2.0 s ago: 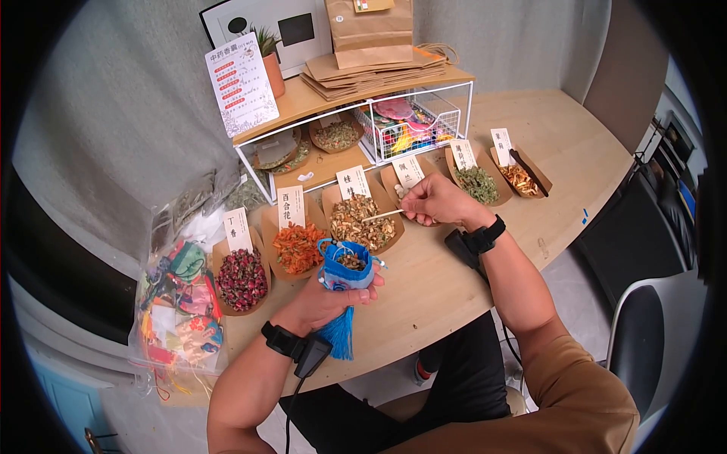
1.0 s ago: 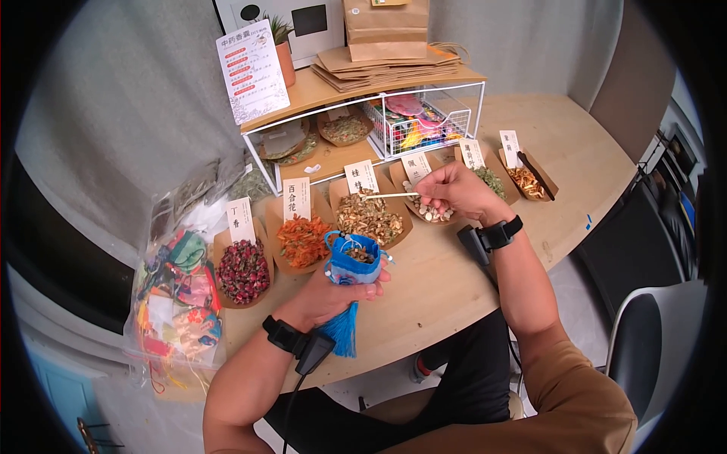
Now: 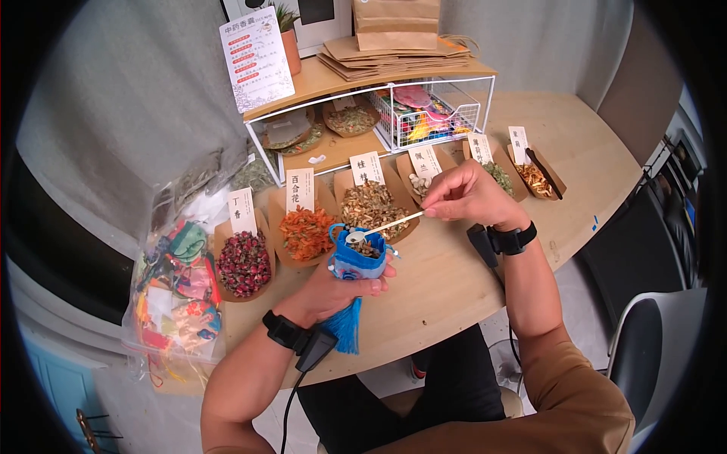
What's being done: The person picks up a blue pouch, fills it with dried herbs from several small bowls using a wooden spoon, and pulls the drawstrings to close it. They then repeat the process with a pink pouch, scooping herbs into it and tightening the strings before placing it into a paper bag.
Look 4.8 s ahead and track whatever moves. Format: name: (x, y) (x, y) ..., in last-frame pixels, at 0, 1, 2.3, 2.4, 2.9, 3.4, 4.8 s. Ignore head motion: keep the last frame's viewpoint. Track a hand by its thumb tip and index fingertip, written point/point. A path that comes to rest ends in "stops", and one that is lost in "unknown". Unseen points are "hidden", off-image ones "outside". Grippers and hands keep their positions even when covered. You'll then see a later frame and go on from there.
small wooden spoon: (387, 226) (396, 201) (395, 198) (394, 196) (394, 201) (388, 207) (396, 200)
right hand: (429, 214)/(423, 206) (430, 195)/(430, 193) (428, 195)/(425, 193) (427, 194)/(425, 193) (431, 194)/(429, 193) (430, 190)/(428, 184) (428, 192)/(426, 197)

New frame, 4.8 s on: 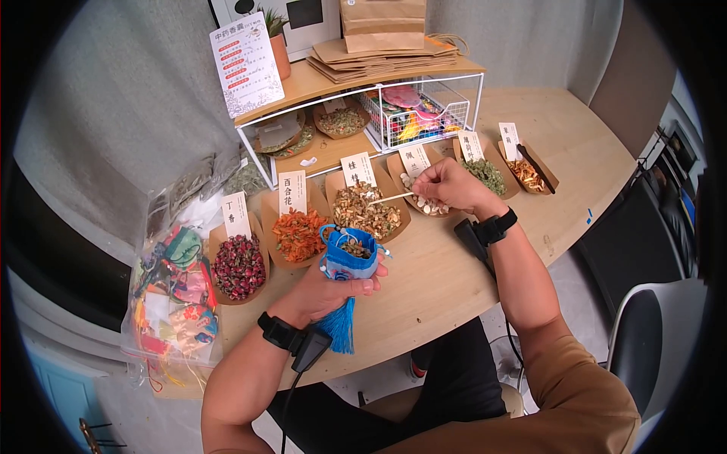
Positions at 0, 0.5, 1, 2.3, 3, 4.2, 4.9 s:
small wooden spoon: (387, 200) (387, 193) (382, 211) (396, 201) (387, 202) (386, 194) (378, 212)

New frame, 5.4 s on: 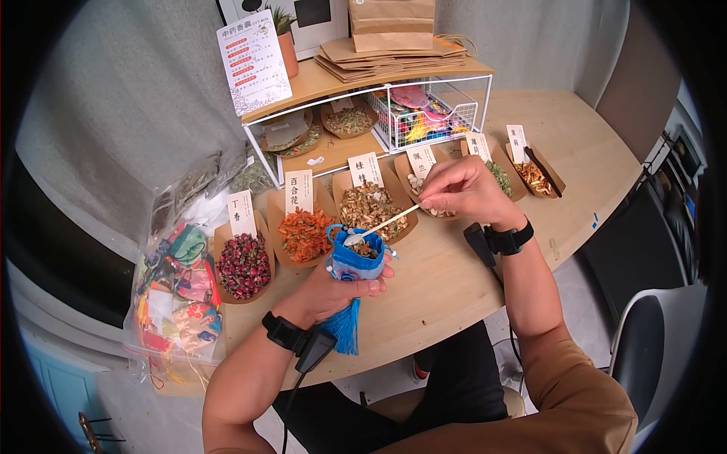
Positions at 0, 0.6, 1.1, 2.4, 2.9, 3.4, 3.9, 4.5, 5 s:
small wooden spoon: (384, 224) (402, 191) (392, 211) (391, 199) (392, 193) (388, 212) (389, 222) (394, 190) (403, 192)
right hand: (425, 204)/(421, 197) (432, 185)/(433, 186) (422, 202)/(423, 205) (419, 191)/(420, 197) (420, 188)/(420, 191) (424, 198)/(422, 201) (422, 205)/(419, 203) (423, 183)/(425, 187) (431, 185)/(433, 187)

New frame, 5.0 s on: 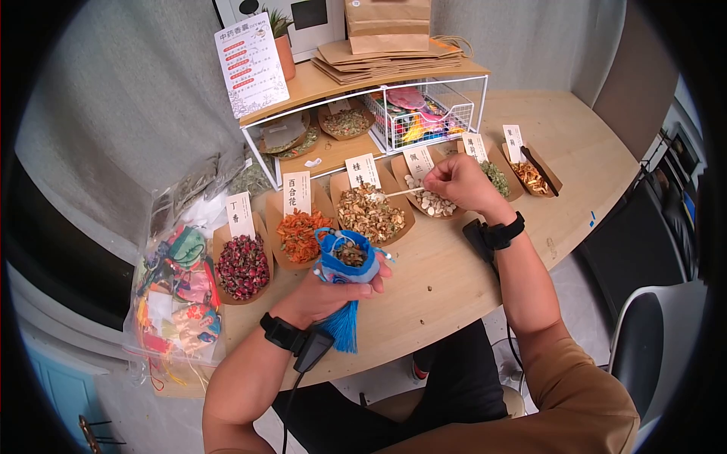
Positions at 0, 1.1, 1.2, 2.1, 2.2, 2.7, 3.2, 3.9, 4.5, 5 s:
blue drawstring pouch with tassel: (346, 261) (349, 251) (349, 251) (315, 237) (306, 235) (282, 227) (306, 232) (342, 252) (349, 256) (348, 251)
small wooden spoon: (400, 193) (391, 191) (392, 190) (393, 174) (394, 175) (395, 177) (399, 187) (389, 206) (390, 194) (391, 186)
left hand: (369, 291)/(379, 257) (368, 275)/(375, 250) (368, 275)/(375, 250) (324, 255)/(345, 227) (310, 252)/(335, 222) (289, 246)/(307, 206) (319, 248)/(336, 220) (359, 274)/(367, 245) (367, 286)/(372, 251) (368, 283)/(373, 250)
right hand: (427, 185)/(429, 187) (422, 186)/(422, 190) (422, 185)/(422, 189) (424, 173)/(423, 174) (424, 174)/(426, 178) (426, 176)/(428, 180) (427, 181)/(430, 183) (415, 195)/(418, 198) (417, 186)/(420, 191) (421, 181)/(422, 182)

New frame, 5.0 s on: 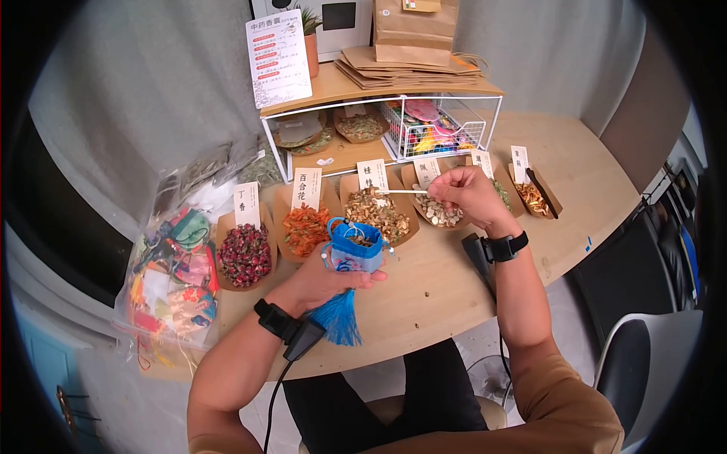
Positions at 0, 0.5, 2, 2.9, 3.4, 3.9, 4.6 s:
blue drawstring pouch with tassel: (354, 249) (353, 249) (358, 288) (335, 286) (341, 289) stops
small wooden spoon: (401, 192) (389, 206) stops
left hand: (371, 282)/(378, 251) (371, 280)/(378, 249) (352, 310)/(347, 288) (318, 298)/(316, 289) (325, 301)/(320, 294) stops
right hand: (430, 190)/(431, 191) (431, 197)/(429, 195) (394, 285)/(396, 279) (433, 290)/(431, 285) (408, 234)/(409, 232) (413, 268)/(409, 261) (396, 296)/(398, 292)

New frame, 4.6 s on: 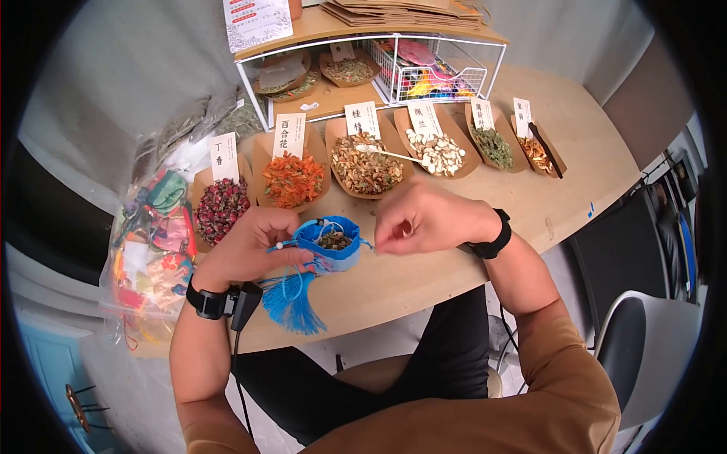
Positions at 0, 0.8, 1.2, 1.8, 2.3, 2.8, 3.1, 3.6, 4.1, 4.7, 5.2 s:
blue drawstring pouch with tassel: (329, 245) (314, 251) (303, 246) (303, 236) (296, 228) (285, 216) (290, 219) (314, 233) (324, 227) (322, 218) (309, 217)
left hand: (310, 260)/(304, 252) (294, 262)/(285, 256) (285, 259)/(277, 252) (287, 247)/(278, 243) (278, 241)/(271, 235) (268, 228)/(263, 220) (274, 231)/(267, 225) (296, 247)/(289, 243) (301, 246)/(295, 237) (292, 227)/(287, 228) (295, 229)/(291, 232)
right hand: (389, 253)/(391, 248) (399, 207)/(392, 203) (385, 216)/(373, 207) (381, 214)/(377, 212) (371, 192)/(362, 186) (364, 217)/(359, 215) (362, 228)/(358, 226) (352, 208)/(345, 189) (362, 221)/(366, 216) (364, 211)/(365, 208) (376, 220)/(377, 218)

